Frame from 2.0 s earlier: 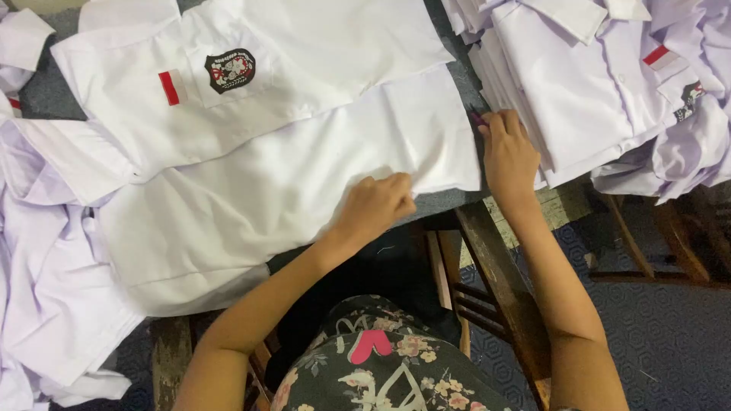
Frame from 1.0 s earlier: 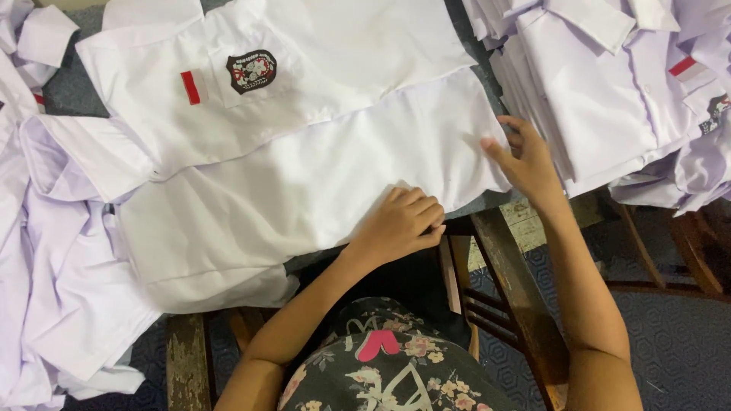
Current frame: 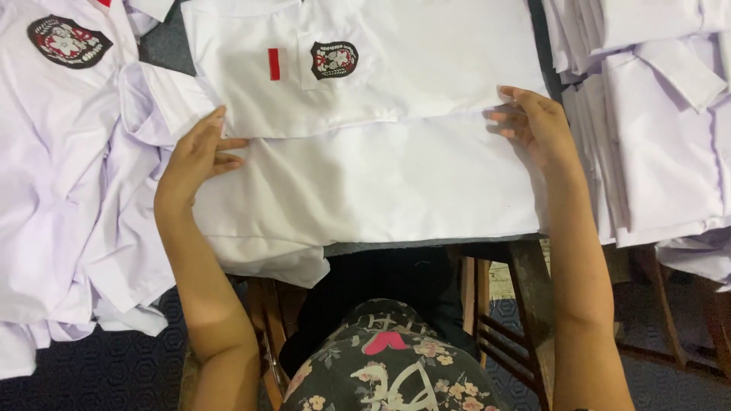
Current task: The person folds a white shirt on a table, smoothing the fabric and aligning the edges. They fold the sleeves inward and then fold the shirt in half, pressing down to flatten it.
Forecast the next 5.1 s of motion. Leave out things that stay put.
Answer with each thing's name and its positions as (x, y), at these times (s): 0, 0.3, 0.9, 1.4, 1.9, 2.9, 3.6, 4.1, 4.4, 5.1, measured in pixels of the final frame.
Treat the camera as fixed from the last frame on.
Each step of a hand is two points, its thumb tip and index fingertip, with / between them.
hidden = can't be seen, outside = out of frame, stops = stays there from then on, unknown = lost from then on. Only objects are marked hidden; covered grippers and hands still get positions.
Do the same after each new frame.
left hand: (217, 121)/(223, 108) (248, 114)/(239, 96) (289, 161)/(275, 138) (360, 180)/(348, 147) stops
right hand: (514, 92)/(500, 94) (521, 64)/(514, 53) (488, 132)/(476, 126) (361, 185)/(359, 154) (475, 183)/(484, 158) (479, 192)/(495, 164) (428, 195)/(429, 165) (476, 176)/(484, 152) (521, 184)/(536, 163) (518, 207)/(531, 185)

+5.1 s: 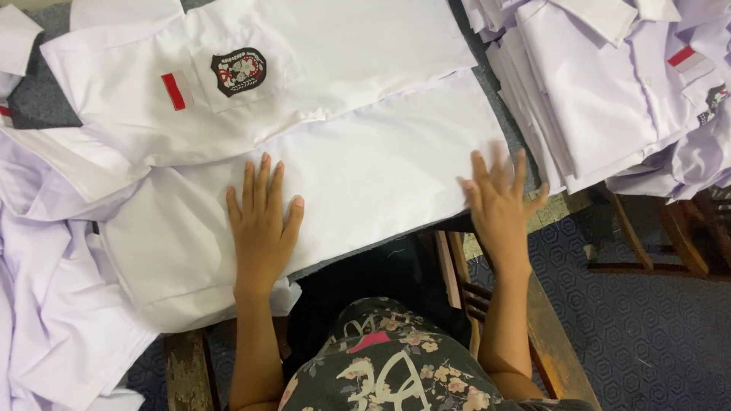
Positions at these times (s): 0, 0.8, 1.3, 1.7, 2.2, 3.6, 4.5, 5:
left hand: (299, 200)/(282, 167) (299, 200)/(281, 166) (299, 201)/(282, 166) (296, 209)/(288, 177) (144, 295)/(120, 275) (144, 322)/(144, 344) (222, 283)/(223, 269) (331, 245)/(327, 247)
right hand: (468, 180)/(476, 154) (397, 209)/(372, 196) (406, 215)/(392, 238) (420, 207)/(414, 234) (505, 149)/(515, 145) (521, 150)/(531, 157) (347, 257)/(340, 249) (345, 248)/(338, 242)

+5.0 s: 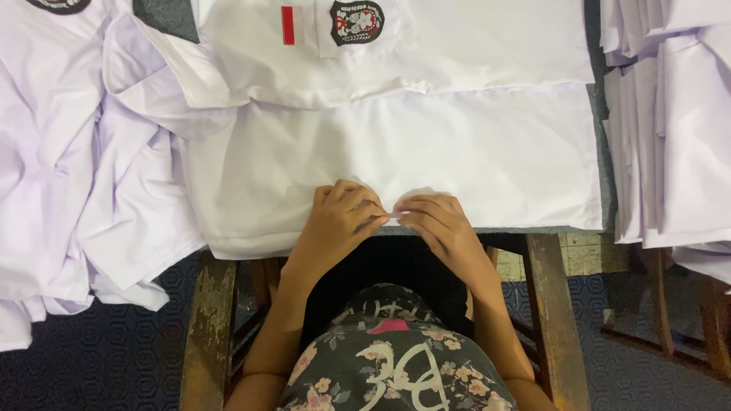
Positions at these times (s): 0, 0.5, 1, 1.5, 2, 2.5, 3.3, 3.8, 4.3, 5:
left hand: (387, 219)/(381, 219) (386, 218)/(378, 220) (384, 218)/(378, 220) (388, 225)/(377, 228) (343, 173)/(345, 153) (327, 157)/(319, 132) (227, 101)/(186, 84) (192, 103)/(177, 90) outside outside
right hand: (402, 225)/(398, 218) (393, 225)/(395, 219) (402, 225)/(404, 221) (406, 256)/(421, 256) (387, 157)/(384, 134) (400, 106)/(406, 105) (421, 143)/(408, 134) (413, 29)/(402, 10) outside outside

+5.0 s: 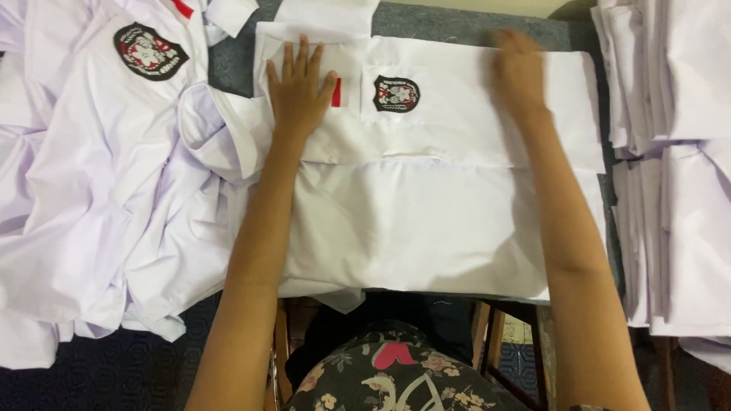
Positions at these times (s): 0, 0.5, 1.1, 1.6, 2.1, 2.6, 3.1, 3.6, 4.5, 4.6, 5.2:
left hand: (333, 72)/(319, 41) (339, 77)/(326, 47) (317, 66)/(306, 40) (311, 65)/(302, 39) (312, 64)/(303, 37) (311, 63)/(303, 37) (311, 63)/(303, 37) (340, 72)/(341, 42) (411, 231)/(413, 194) stops
right hand: (507, 60)/(495, 33) (338, 23)/(333, 8) (349, 85)/(344, 55) (524, 89)/(527, 67) (384, 163)/(374, 131) (492, 171)/(491, 140) (579, 158)/(601, 137) (451, 180)/(467, 148) (549, 244)/(551, 216) (482, 250)/(472, 225) (581, 268)/(591, 249)

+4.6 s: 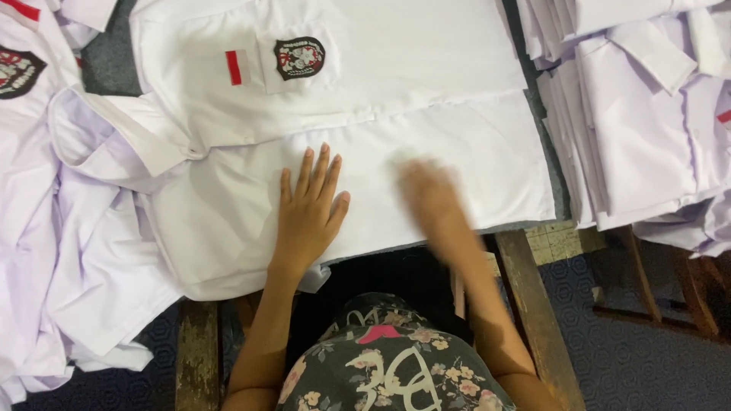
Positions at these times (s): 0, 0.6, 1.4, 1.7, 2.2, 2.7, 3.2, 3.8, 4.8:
left hand: (347, 197)/(340, 159) (344, 198)/(338, 162) (343, 199)/(339, 163) (332, 206)/(338, 175) (215, 218)/(199, 191) (217, 220)/(196, 192) (299, 201)/(294, 168) (294, 209)/(287, 174) (295, 207)/(290, 177)
right hand: (427, 198)/(412, 177) (520, 190)/(527, 169) (491, 124)/(499, 108) (468, 133)/(480, 107) (255, 212)/(235, 179) (349, 295)/(328, 284) (328, 236)/(313, 203) (490, 177)/(498, 146) (410, 176)/(407, 149)

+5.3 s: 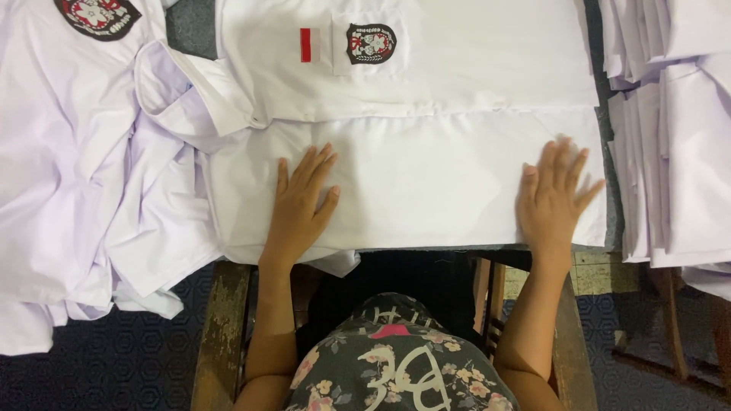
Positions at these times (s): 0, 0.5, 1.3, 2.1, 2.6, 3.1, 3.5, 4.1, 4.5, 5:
left hand: (338, 187)/(337, 156) (257, 192)/(260, 170) (271, 193)/(265, 164) (230, 130)/(240, 93) (248, 123)/(225, 106) (244, 128)/(238, 117) (244, 129)/(237, 113) (199, 72)/(228, 91) (240, 108)/(232, 98) (242, 103)/(234, 96)
right hand: (532, 165)/(554, 142) (407, 209)/(396, 180) (389, 201)/(383, 178) (297, 143)/(295, 118) (267, 133)/(265, 111) (278, 83)/(282, 80) (283, 97)/(289, 94) (271, 102)/(275, 105) (275, 108)/(280, 106) (265, 102)/(274, 103)

